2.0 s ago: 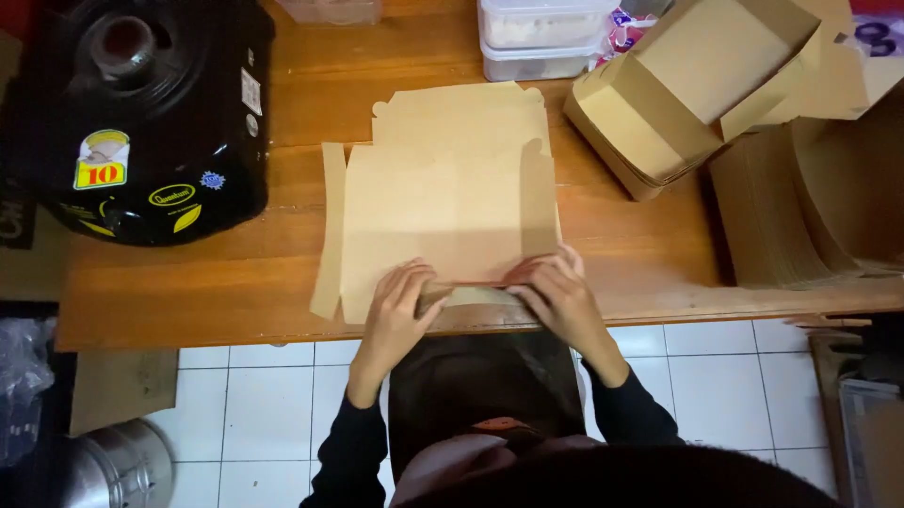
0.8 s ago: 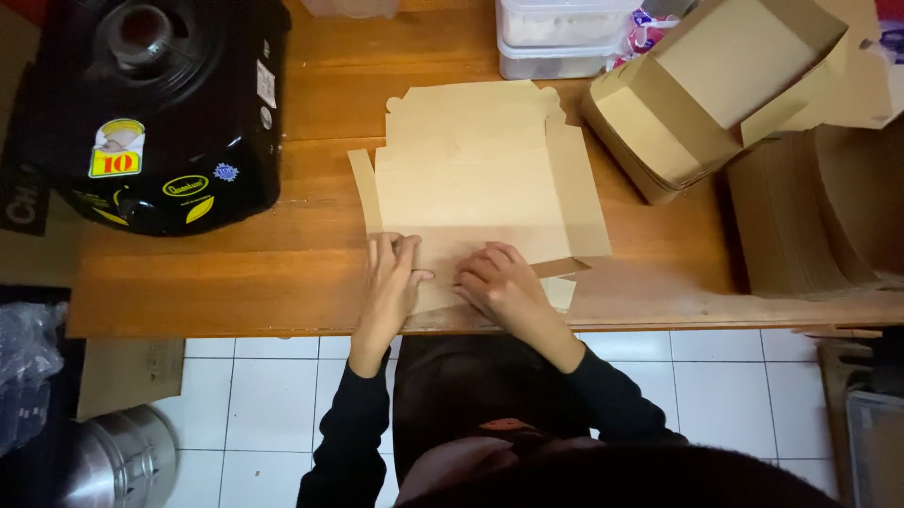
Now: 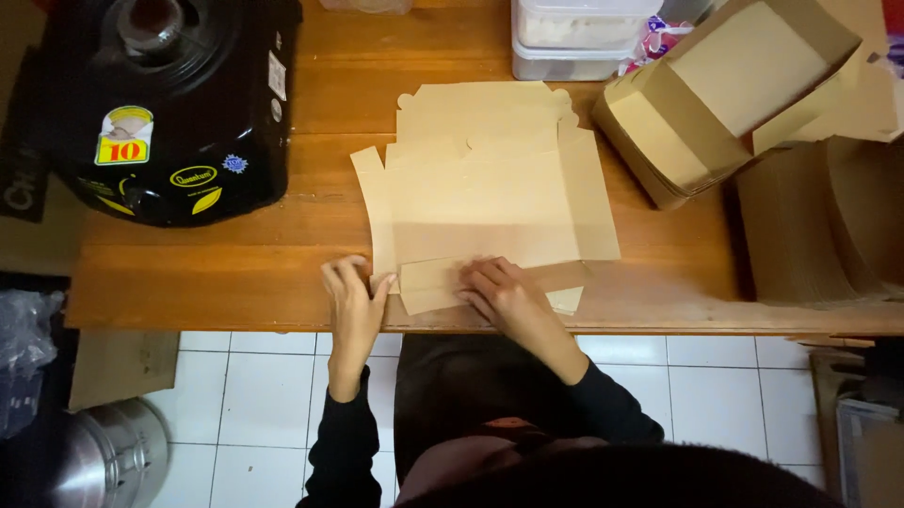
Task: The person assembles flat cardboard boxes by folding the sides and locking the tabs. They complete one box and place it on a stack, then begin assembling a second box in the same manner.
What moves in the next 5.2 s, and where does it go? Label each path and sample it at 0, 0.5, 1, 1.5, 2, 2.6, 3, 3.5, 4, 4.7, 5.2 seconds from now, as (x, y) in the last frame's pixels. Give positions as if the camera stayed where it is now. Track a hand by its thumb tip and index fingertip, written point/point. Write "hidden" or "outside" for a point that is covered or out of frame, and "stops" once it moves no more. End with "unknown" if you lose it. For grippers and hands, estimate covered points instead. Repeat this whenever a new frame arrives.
brown cardboard box blank: (484, 202) (472, 235) (428, 244) (463, 219) (454, 211) (454, 205) (458, 206) (494, 209) (494, 208) stops
left hand: (392, 278)/(363, 261) (336, 329)/(327, 313) (351, 292)/(357, 311) (505, 272)/(505, 279) (505, 274)/(505, 266) (509, 254)/(493, 223) (479, 306)/(471, 247) (502, 297)/(493, 274) (511, 266)/(489, 215) (451, 255)/(446, 219) (377, 291)/(396, 266)
right hand: (458, 295)/(460, 286) (411, 319)/(400, 282) (517, 287)/(510, 226) (574, 293)/(561, 288) (568, 265)/(570, 257) (550, 253)/(572, 248) (526, 265)/(523, 243) (580, 263)/(580, 264) (579, 258)/(582, 259) (586, 256)/(602, 235) (452, 291)/(441, 257)

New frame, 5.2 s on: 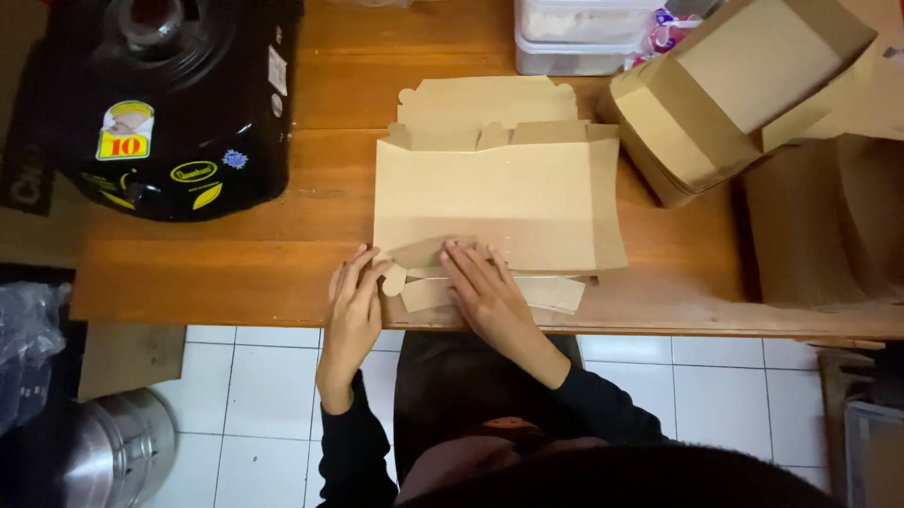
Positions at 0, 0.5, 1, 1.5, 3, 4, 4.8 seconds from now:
brown cardboard box blank: (497, 200) (497, 201) (497, 199) (497, 201) (469, 195) (466, 166) (444, 188)
left hand: (375, 289)/(394, 264) (392, 286)/(397, 279) (395, 283)/(405, 282) (408, 290)/(410, 289) (422, 318)/(419, 321) (438, 275)/(437, 271) (487, 255)/(483, 229)
right hand: (450, 290)/(439, 256) (430, 269)/(430, 262) (439, 251)/(444, 234) (440, 263)/(447, 226) (469, 292)/(489, 277) (453, 354)/(445, 329) (516, 272)/(538, 280)

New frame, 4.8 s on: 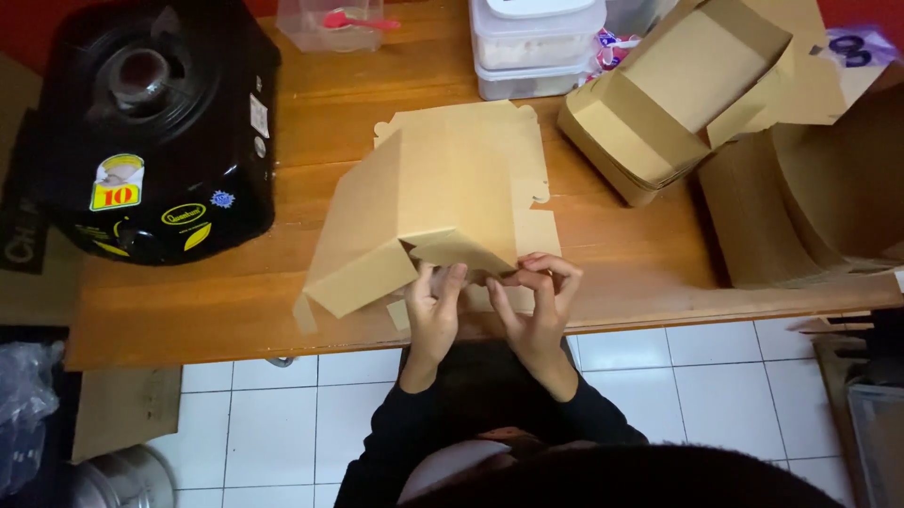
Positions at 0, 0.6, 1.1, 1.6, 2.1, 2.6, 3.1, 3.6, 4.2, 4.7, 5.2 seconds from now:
brown cardboard box blank: (417, 205) (420, 202) (408, 205) (413, 178) (502, 153) (419, 241) (423, 222) (429, 205) (429, 212) (420, 258) (389, 221)
left hand: (462, 262)/(458, 240) (460, 262)/(459, 246) (457, 258)/(456, 270) (507, 264)/(509, 259) (465, 267)/(482, 244) (449, 277)/(455, 255) (465, 281)/(462, 260) (467, 275)/(470, 296) (474, 279)/(478, 278) (472, 243)/(467, 238) (463, 307)/(471, 276)
right hand: (490, 275)/(511, 280) (479, 269)/(494, 271) (485, 266)/(498, 259) (462, 288)/(530, 206) (533, 236)/(510, 246) (512, 257)/(498, 220) (492, 251)/(513, 224) (497, 251)/(501, 240) (492, 246)/(496, 229) (498, 263)/(508, 253) (474, 265)/(487, 213)

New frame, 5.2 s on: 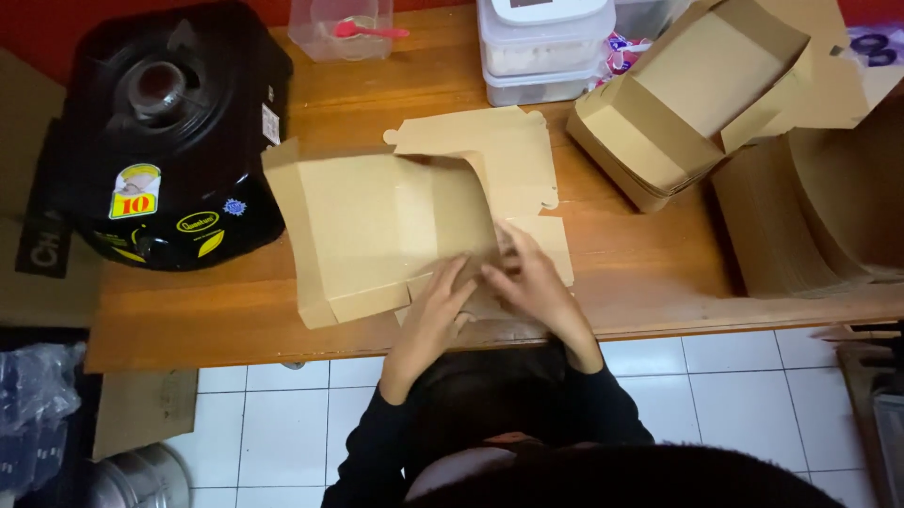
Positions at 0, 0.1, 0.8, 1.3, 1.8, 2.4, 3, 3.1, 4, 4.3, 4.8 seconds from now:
brown cardboard box blank: (395, 229) (406, 219) (405, 234) (435, 223) (434, 226) (433, 226) (434, 233) (435, 232) (419, 216) (415, 215) (451, 188)
left hand: (469, 315)/(478, 284) (471, 312)/(480, 278) (463, 270)/(477, 262) (469, 261)/(467, 252) (467, 263)/(465, 254) (464, 266)/(464, 255) (470, 275)/(472, 256) (469, 276)/(470, 258) (416, 269)/(402, 254) (403, 267)/(386, 250) (454, 281)/(423, 271)
right hand: (480, 273)/(493, 221) (479, 278)/(489, 234) (504, 268)/(493, 227) (495, 256)/(533, 201) (491, 255)/(520, 212) (485, 264)/(507, 229) (495, 250)/(500, 237) (492, 263)/(496, 233) (483, 283)/(472, 272) (474, 337)/(467, 276) (490, 278)/(502, 276)

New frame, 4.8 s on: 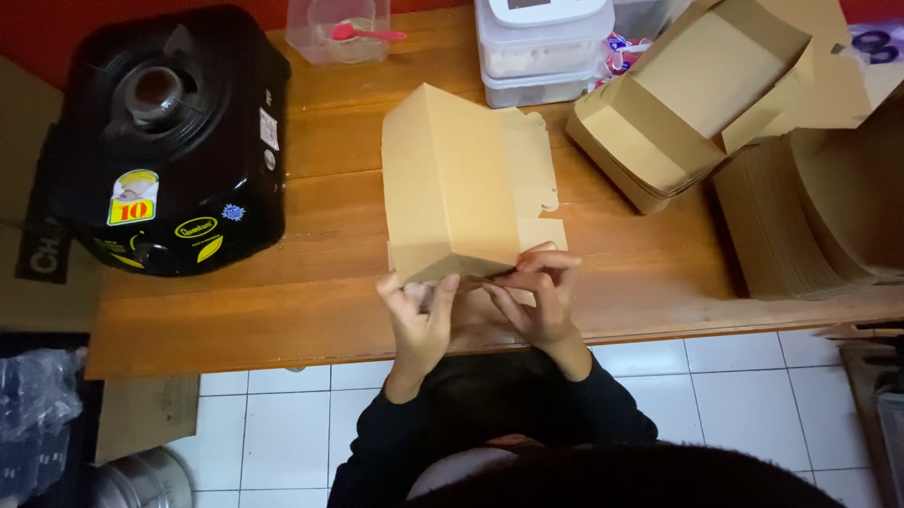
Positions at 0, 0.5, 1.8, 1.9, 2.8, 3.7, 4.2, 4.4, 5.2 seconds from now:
brown cardboard box blank: (449, 190) (470, 181) (450, 185) (454, 190) (414, 177) (413, 195) (421, 196) stops
left hand: (453, 284)/(421, 274) (456, 269)/(427, 261) (500, 248)/(506, 225) (482, 255)/(490, 227) (455, 266)/(454, 272) (465, 248)/(461, 251) (463, 265)/(462, 265) stops
right hand: (489, 280)/(501, 278) (497, 274)/(508, 280) (522, 232)/(549, 210) (532, 236)/(559, 214) (480, 279)/(478, 272) (480, 260)/(484, 262) (474, 267)/(482, 270) (477, 267)/(483, 272) (471, 272)/(477, 267)

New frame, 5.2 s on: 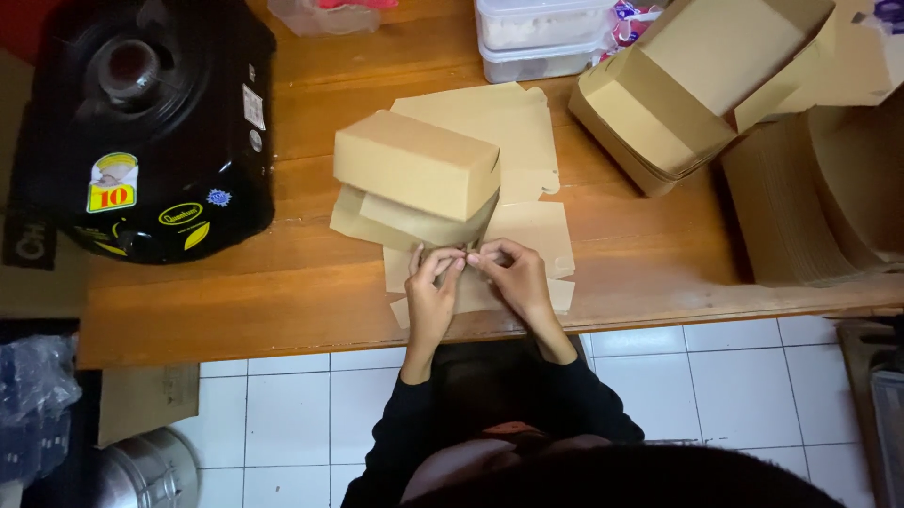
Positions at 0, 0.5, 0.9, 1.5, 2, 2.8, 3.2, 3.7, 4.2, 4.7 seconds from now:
brown cardboard box blank: (417, 181) (420, 181) (429, 169) (429, 168) (437, 173) (432, 173) (427, 208) (405, 231) (393, 246) (404, 221)
left hand: (461, 258)/(464, 257) (460, 256)/(469, 250) (455, 260)/(463, 256) (459, 273)/(452, 273) (456, 273)/(453, 277) (467, 264)/(459, 267) (463, 292)/(473, 280) (473, 301)/(469, 311) (496, 241)/(491, 236) (476, 225)/(467, 218)
right hand: (469, 261)/(476, 255) (468, 260)/(469, 248) (462, 264)/(460, 258) (469, 259)/(469, 265) (468, 254)/(470, 267) (476, 258)/(490, 241) (516, 252)/(513, 234) (536, 238)/(542, 218) (481, 294)/(489, 266) (497, 255)/(507, 244)

